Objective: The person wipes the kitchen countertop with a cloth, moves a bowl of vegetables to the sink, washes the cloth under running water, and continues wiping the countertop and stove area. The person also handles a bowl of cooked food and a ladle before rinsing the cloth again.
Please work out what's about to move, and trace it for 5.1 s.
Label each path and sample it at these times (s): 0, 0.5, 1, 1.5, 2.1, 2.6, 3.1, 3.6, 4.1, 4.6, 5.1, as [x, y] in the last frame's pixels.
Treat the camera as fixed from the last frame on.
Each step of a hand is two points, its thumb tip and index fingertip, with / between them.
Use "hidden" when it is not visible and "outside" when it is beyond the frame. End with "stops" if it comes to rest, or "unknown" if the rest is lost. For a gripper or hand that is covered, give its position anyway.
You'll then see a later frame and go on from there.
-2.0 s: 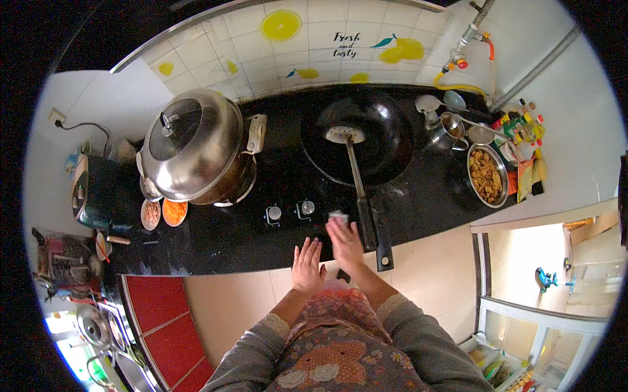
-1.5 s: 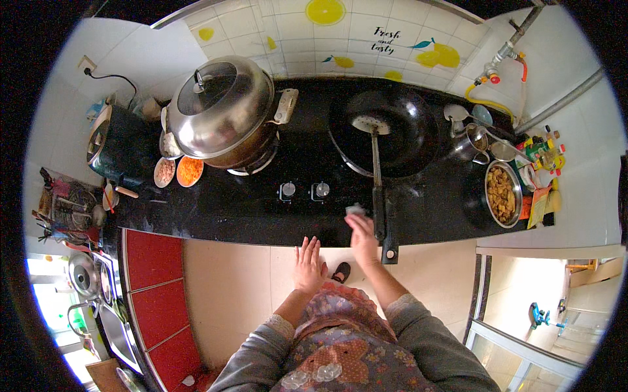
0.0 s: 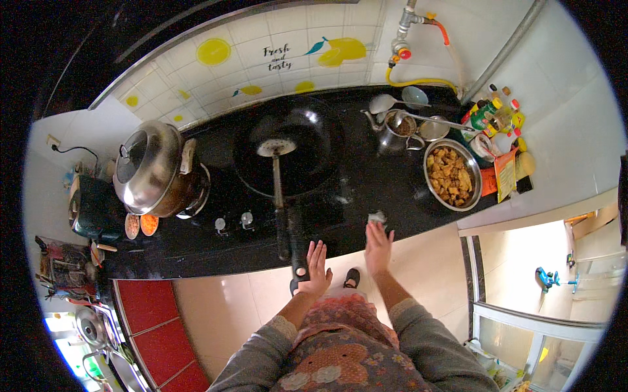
small grey wiping cloth: [377, 219] [374, 210] [358, 195] [360, 199] [327, 205] [313, 209] [318, 202] [338, 182] [340, 187] [342, 193] [345, 168]
left hand: [329, 269]/[324, 245] [349, 262]/[341, 238] [352, 252]/[344, 227] [351, 245]/[345, 221] [339, 243]/[322, 224] [329, 252]/[308, 238] [323, 245]/[304, 233] [330, 241]/[313, 227] unknown
right hand: [369, 240]/[366, 227] [372, 235]/[364, 221] [360, 212]/[355, 198] [363, 218]/[358, 203] [340, 214]/[332, 207] [326, 227]/[313, 216] [321, 218]/[309, 203] [337, 199]/[327, 189] [343, 186]/[335, 177] [358, 211]/[344, 201] [355, 186]/[344, 174]

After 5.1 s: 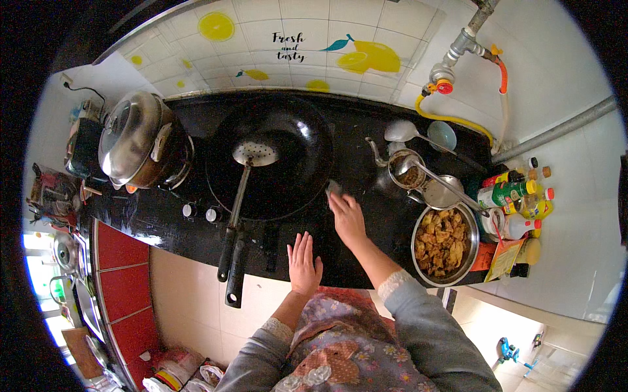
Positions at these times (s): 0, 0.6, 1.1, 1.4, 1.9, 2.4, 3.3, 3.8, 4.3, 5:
small grey wiping cloth: [334, 189] [332, 212] [339, 157] [333, 195] [337, 217] [336, 230] [378, 256] [395, 265] [418, 281] [455, 253]
steel bowl of cooked food: [444, 242] [444, 242] [444, 242] [444, 242] [444, 242] [444, 242] [444, 242] [444, 242] [445, 243] [392, 263]
right hand: [338, 212]/[330, 196] [337, 226]/[332, 216] [335, 178]/[333, 166] [342, 215]/[336, 199] [341, 236]/[340, 224] [342, 252]/[338, 236] [372, 277]/[372, 263] [401, 273]/[401, 264] [425, 281]/[423, 274] [444, 270]/[452, 258]

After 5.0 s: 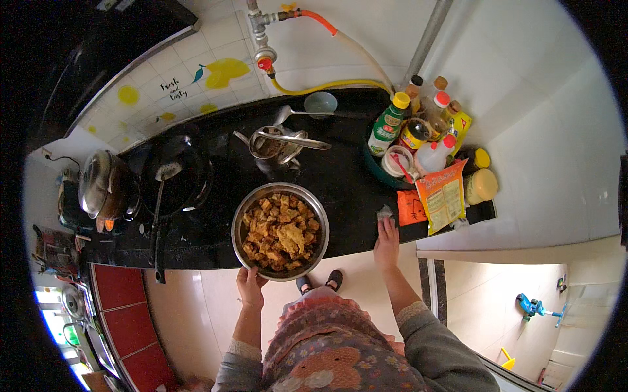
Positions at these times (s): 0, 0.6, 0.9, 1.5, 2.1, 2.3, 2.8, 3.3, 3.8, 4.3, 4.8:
small grey wiping cloth: [385, 214] [319, 187] [358, 188] [353, 223] [371, 187] [361, 166] [297, 178] [323, 194] [312, 215] [302, 235] [301, 225]
steel bowl of cooked food: [281, 231] [281, 234] [289, 233] [296, 230] [298, 228] [291, 226] [275, 225] [284, 230] [331, 213] [348, 209] [349, 207]
left hand: [254, 267]/[257, 263] [257, 272]/[260, 268] [261, 269]/[263, 265] [264, 264]/[266, 260] [267, 262]/[269, 259] [262, 263]/[264, 259] [252, 268]/[254, 264] [257, 269]/[260, 264] [299, 243]/[302, 240] [322, 236]/[324, 236] [299, 243]/[301, 240]
right hand: [379, 235]/[382, 220] [331, 212]/[329, 191] [353, 215]/[359, 194] [354, 250]/[359, 229] [362, 211]/[371, 194] [355, 190]/[363, 174] [308, 210]/[304, 191] [327, 225]/[326, 205] [334, 254]/[340, 242] [307, 264]/[313, 249] [299, 252]/[307, 232]

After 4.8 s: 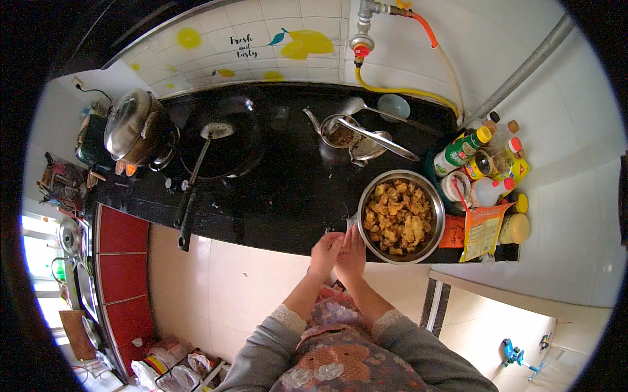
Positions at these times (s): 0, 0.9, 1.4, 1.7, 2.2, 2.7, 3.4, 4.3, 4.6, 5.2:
small grey wiping cloth: [351, 222] [329, 176] [333, 174] [334, 180] [334, 180] [334, 180] hidden [362, 150] [360, 155] [417, 160]
steel oil pot with hinged lid and ladle: [339, 137] [339, 137] [339, 137] [343, 138] [339, 140] [325, 122] [322, 105] stops
left hand: [340, 239]/[341, 236] [304, 213]/[307, 209] [308, 204]/[310, 199] [311, 199]/[314, 193] [314, 194]/[317, 190] [305, 194]/[307, 191] [296, 195]/[297, 192] [318, 192]/[322, 184] [349, 187]/[355, 172] [398, 179]/[413, 174]
right hand: [335, 247]/[348, 229] [321, 206]/[339, 189] [331, 198]/[350, 181] [353, 185]/[374, 176] [360, 181]/[368, 179] [323, 174]/[326, 173] [322, 178]/[333, 165] [343, 169]/[362, 160] [360, 169]/[371, 158] [404, 175]/[411, 166]

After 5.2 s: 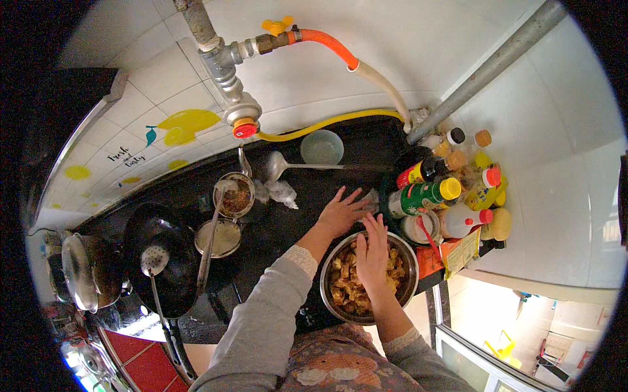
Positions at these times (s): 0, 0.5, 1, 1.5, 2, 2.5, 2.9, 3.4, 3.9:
small grey wiping cloth: [370, 201] [319, 202] [283, 213] [310, 192] [262, 232] [289, 202] [272, 212] hidden hidden
steel oil pot with hinged lid and ladle: [235, 197] [235, 197] [235, 197] [235, 197] [235, 197] [246, 191] [246, 192] [247, 202] [259, 204]
left hand: [355, 220]/[370, 208] [321, 231]/[323, 210] [299, 236]/[292, 215] [321, 216]/[316, 195] [280, 256]/[269, 236] [253, 237]/[246, 234] [249, 237]/[250, 238] [265, 244]/[260, 234] [291, 241]/[290, 241]
right hand: [360, 236]/[365, 220] [333, 239]/[337, 222] [289, 260]/[289, 242] [312, 243]/[317, 223] [271, 247]/[274, 232] [291, 223]/[298, 202] [287, 231]/[282, 211] [288, 255]/[291, 232] [287, 272]/[289, 249]

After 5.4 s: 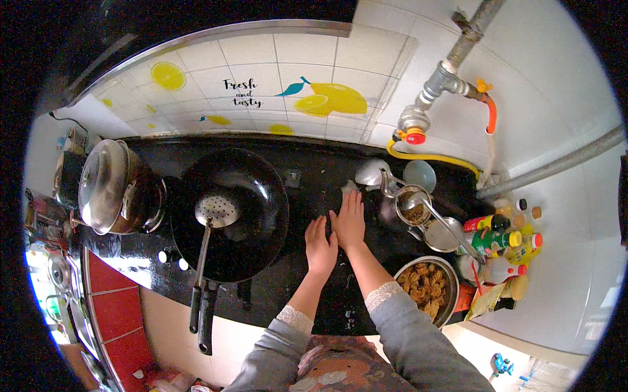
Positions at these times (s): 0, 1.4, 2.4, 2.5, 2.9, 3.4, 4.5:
small grey wiping cloth: [349, 189] [318, 257] [317, 265] [335, 247] [320, 264] [290, 237] [282, 259]
left hand: [333, 234]/[323, 218] [313, 275]/[306, 258] [309, 284]/[303, 268] [305, 288]/[299, 272] [301, 294]/[298, 279] [291, 285]/[283, 267] [294, 297]/[288, 280]
right hand: [332, 211]/[349, 193] [332, 254]/[323, 248] [338, 270]/[329, 260] [350, 253]/[344, 244] [328, 279]/[316, 265] [295, 256]/[283, 244] [293, 270]/[281, 264]

